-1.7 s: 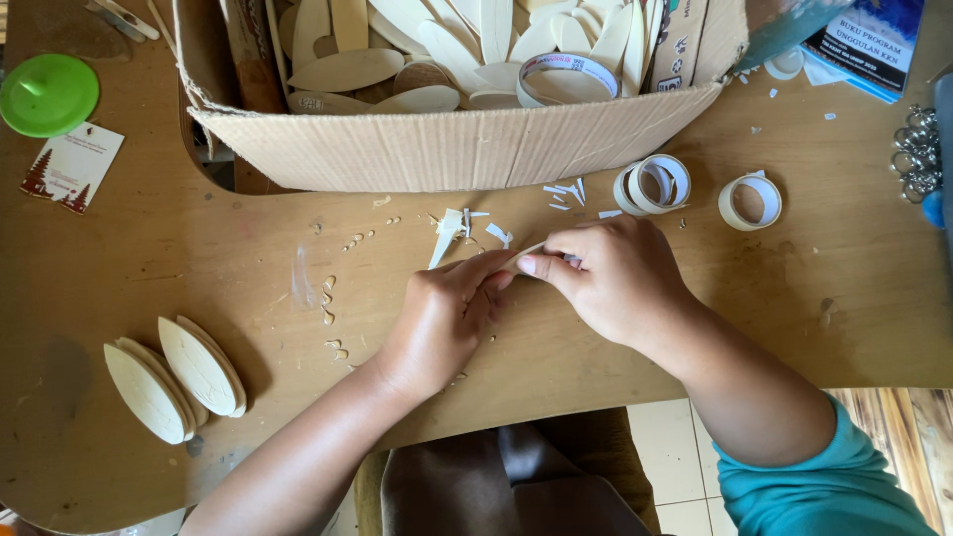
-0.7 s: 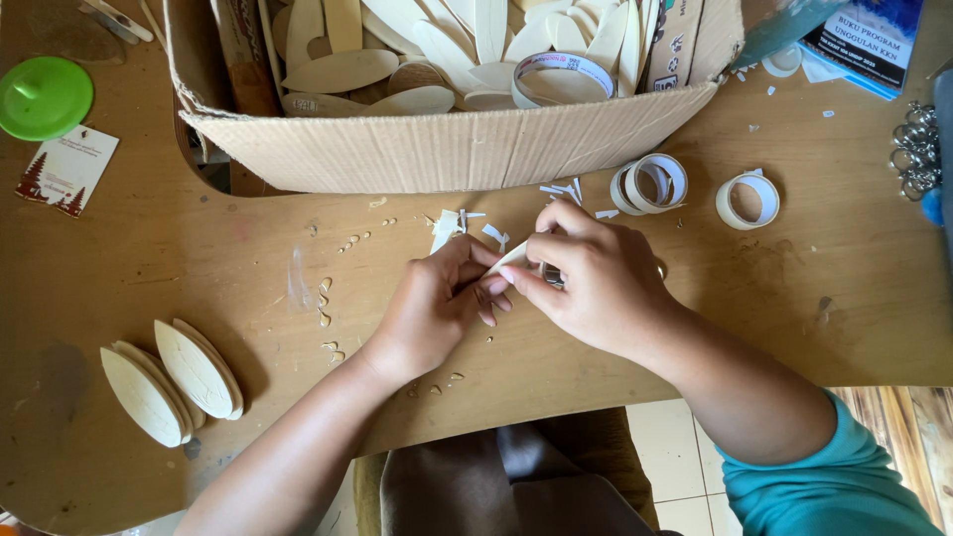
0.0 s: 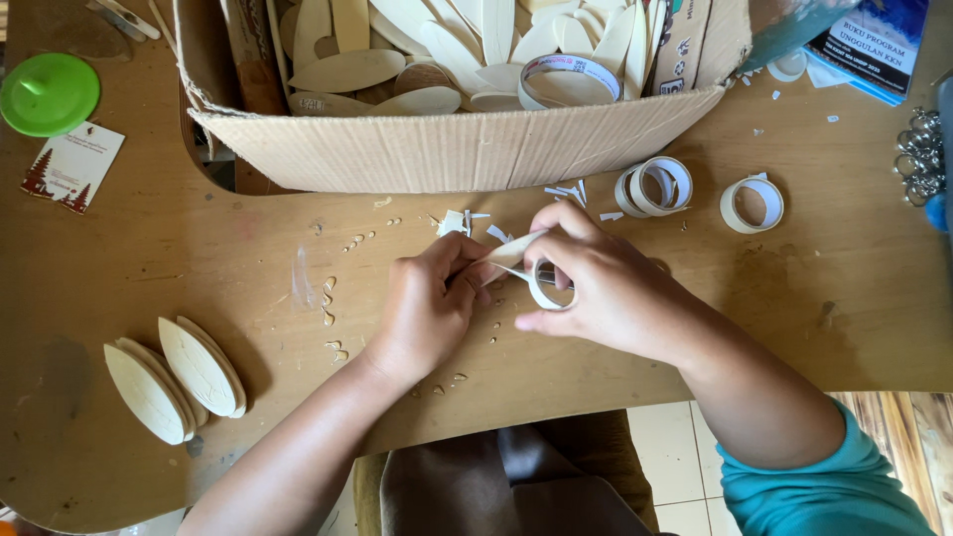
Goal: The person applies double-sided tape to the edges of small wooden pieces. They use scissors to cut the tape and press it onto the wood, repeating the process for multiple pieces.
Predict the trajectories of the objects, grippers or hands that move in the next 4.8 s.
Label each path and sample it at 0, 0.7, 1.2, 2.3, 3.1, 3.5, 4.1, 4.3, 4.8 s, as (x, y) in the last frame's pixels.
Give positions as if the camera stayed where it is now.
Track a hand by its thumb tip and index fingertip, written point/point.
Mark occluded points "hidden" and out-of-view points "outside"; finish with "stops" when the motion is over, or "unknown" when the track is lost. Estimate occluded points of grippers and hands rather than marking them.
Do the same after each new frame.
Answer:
oval wooden piece: (499, 258) (507, 270) (506, 272) (494, 286) (510, 269) (498, 262) (480, 277) (482, 279) (483, 286)
roll of double-sided tape: (552, 283) (580, 244) (582, 241) (555, 245) (570, 262) (563, 256) (577, 253) stops
left hand: (492, 267)/(497, 263) (503, 275)/(506, 271) (505, 275)/(507, 271) (504, 307)/(517, 266) (504, 274)/(511, 275) (489, 264)/(499, 263) (500, 274)/(506, 276) (495, 274)/(503, 280) (516, 281)/(503, 298)
right hand: (530, 320)/(537, 278) (538, 255)/(564, 248) (538, 249)/(563, 246) (520, 264)/(538, 248) (527, 305)/(551, 261) (536, 288)/(539, 225) (555, 270)/(537, 246) (558, 273)/(548, 245) (556, 272)/(550, 245)

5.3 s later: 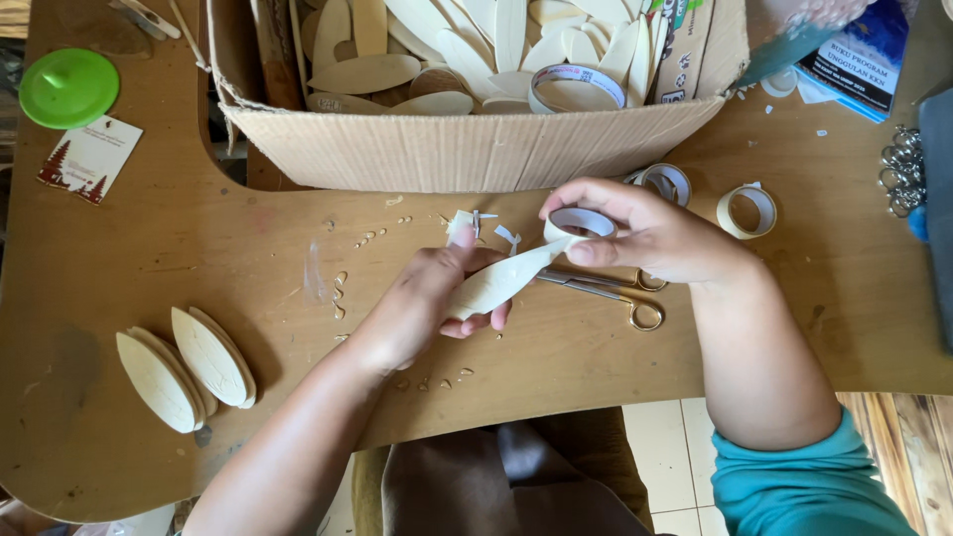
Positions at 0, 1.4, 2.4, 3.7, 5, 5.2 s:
oval wooden piece: (491, 287) (482, 312) (509, 333) (494, 308) stops
roll of double-sided tape: (579, 229) (557, 224) (536, 220) (498, 189) (493, 193) (490, 191)
gold-handled metal scissors: (593, 284) (593, 284) (593, 284) (636, 336) (553, 343) (548, 337)
left hand: (452, 218)/(519, 288) (498, 277)/(523, 277) (533, 329)/(555, 269) (508, 296)/(525, 225) (513, 297)/(520, 247) (514, 294)/(522, 258)
right hand: (572, 254)/(546, 212) (574, 216)/(544, 183) (559, 204)/(543, 182) (654, 414)/(655, 384) (568, 411)/(578, 410) (566, 411)/(579, 408)

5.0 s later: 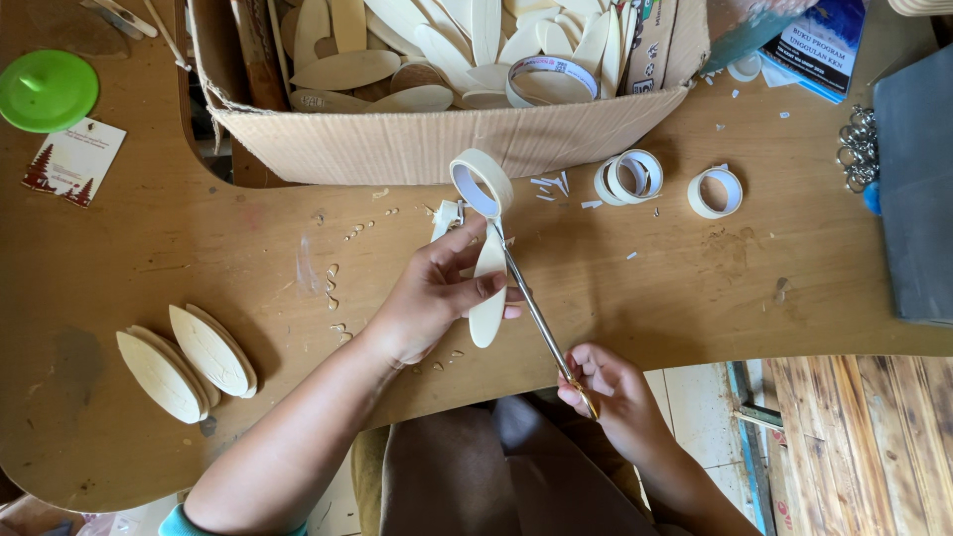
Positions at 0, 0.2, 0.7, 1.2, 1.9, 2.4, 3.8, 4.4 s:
oval wooden piece: (488, 289) (487, 287) (487, 284) (488, 286) (466, 292) (463, 309) (465, 308) (472, 323)
roll of double-sided tape: (481, 183) (478, 182) (475, 181) (480, 182) (467, 174) (522, 225) (498, 213) (538, 248)
gold-handled metal scissors: (542, 323) (537, 318) (536, 318) (539, 320) (596, 343) (628, 313) (649, 228) (560, 158)
left hand: (503, 281)/(508, 234) (504, 278)/(511, 244) (502, 274)/(507, 213) (501, 277)/(508, 216) (484, 260)/(495, 206) (492, 298)/(525, 251) (495, 270)/(508, 266) (505, 304)/(523, 287)
right hand: (558, 385)/(567, 384) (556, 385)/(568, 382) (554, 381)/(570, 383) (556, 383)/(570, 388) (644, 395)/(631, 389) (691, 330)/(694, 342) (679, 283)/(667, 286) (552, 263)/(565, 206)

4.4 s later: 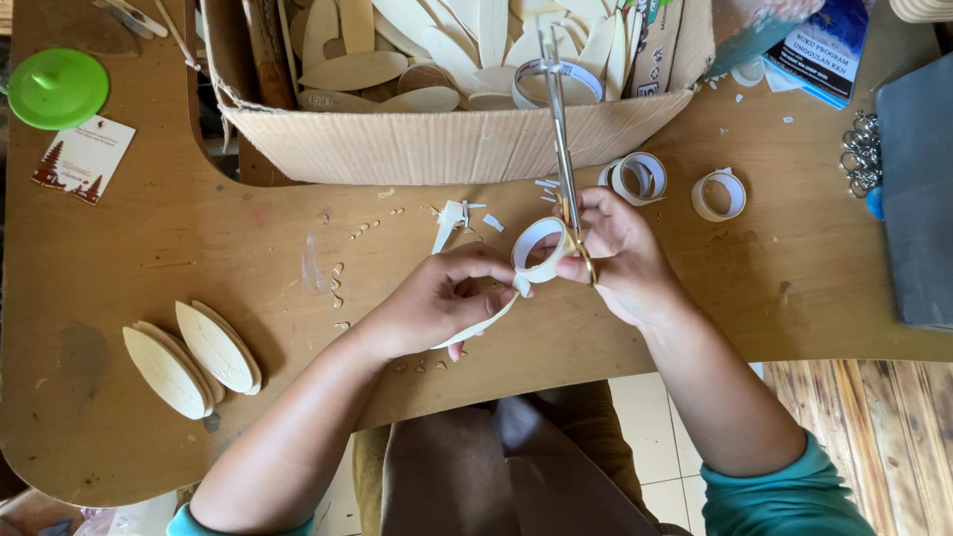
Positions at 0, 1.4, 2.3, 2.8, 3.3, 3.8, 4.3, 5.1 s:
oval wooden piece: (476, 323) (475, 288) (476, 295) (471, 290) (457, 293) (455, 290) (456, 292) (468, 259)
roll of double-sided tape: (542, 250) (512, 253) (515, 263) (507, 264) (488, 225) (486, 219) (488, 224) (516, 206)
gold-handled metal scissors: (564, 161) (621, 315) (612, 306) (607, 299) (575, 292) (566, 286) (560, 279) (552, 269)
left hand: (509, 305)/(527, 288) (488, 301)/(514, 274) (497, 313)/(520, 288) (498, 298)/(516, 271) (493, 263)/(499, 226) (489, 261)/(496, 214) (491, 265)/(499, 218) (491, 269)/(484, 221)
right hand: (556, 265)/(569, 208) (686, 369)/(690, 341) (687, 331)/(706, 321) (683, 317)/(695, 313) (629, 349)/(663, 312) (615, 324)/(623, 288) (616, 288)/(626, 274) (531, 230)/(525, 200)

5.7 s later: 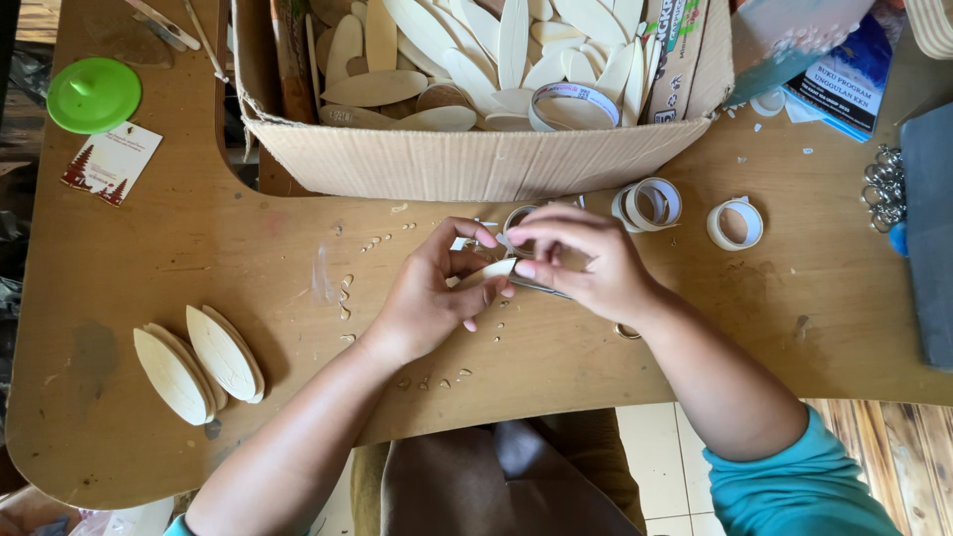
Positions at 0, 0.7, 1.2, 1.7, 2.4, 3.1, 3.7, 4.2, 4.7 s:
oval wooden piece: (482, 277) (482, 271) (492, 309) (500, 305) (522, 301) (522, 300) (524, 297) (520, 284) (514, 281)
left hand: (507, 289)/(500, 245) (506, 274)/(486, 239) (479, 253)/(490, 241) (502, 268)/(512, 257) (510, 283)/(542, 282) (516, 276)/(549, 283) (519, 278)/(548, 278) (506, 267)/(536, 263) (506, 262)/(538, 259)
right hand: (518, 263)/(512, 245) (519, 253)/(511, 241) (517, 270)/(513, 264) (540, 258)/(539, 261) (513, 293)/(517, 233) (560, 231)/(537, 211) (550, 231)/(523, 253) (527, 264)/(516, 236) (543, 260)/(511, 231)

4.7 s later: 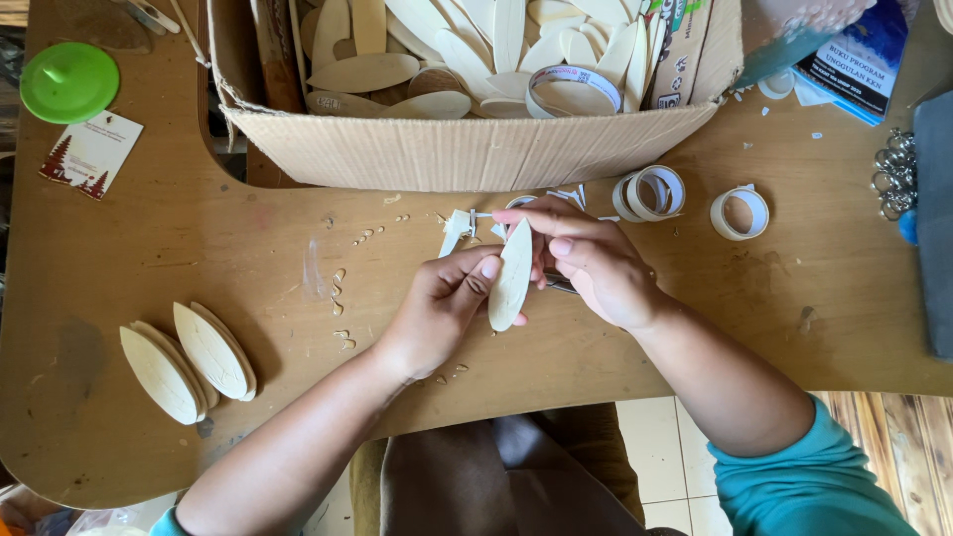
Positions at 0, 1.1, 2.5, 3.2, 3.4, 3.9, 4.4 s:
oval wooden piece: (511, 275) (514, 290) (500, 246) (475, 234) (485, 230) (482, 250) (488, 248)
left hand: (502, 256)/(535, 252) (508, 264)/(540, 272) (478, 238)/(512, 231) (480, 233)/(491, 215) (451, 218)/(499, 210) (467, 231)/(488, 246) (473, 249)/(492, 211)
right hand: (541, 253)/(507, 223) (541, 234)/(518, 220) (495, 273)/(503, 229) (505, 274)/(508, 232) (516, 258)/(511, 239) (522, 275)/(515, 261) (547, 250)/(531, 255)

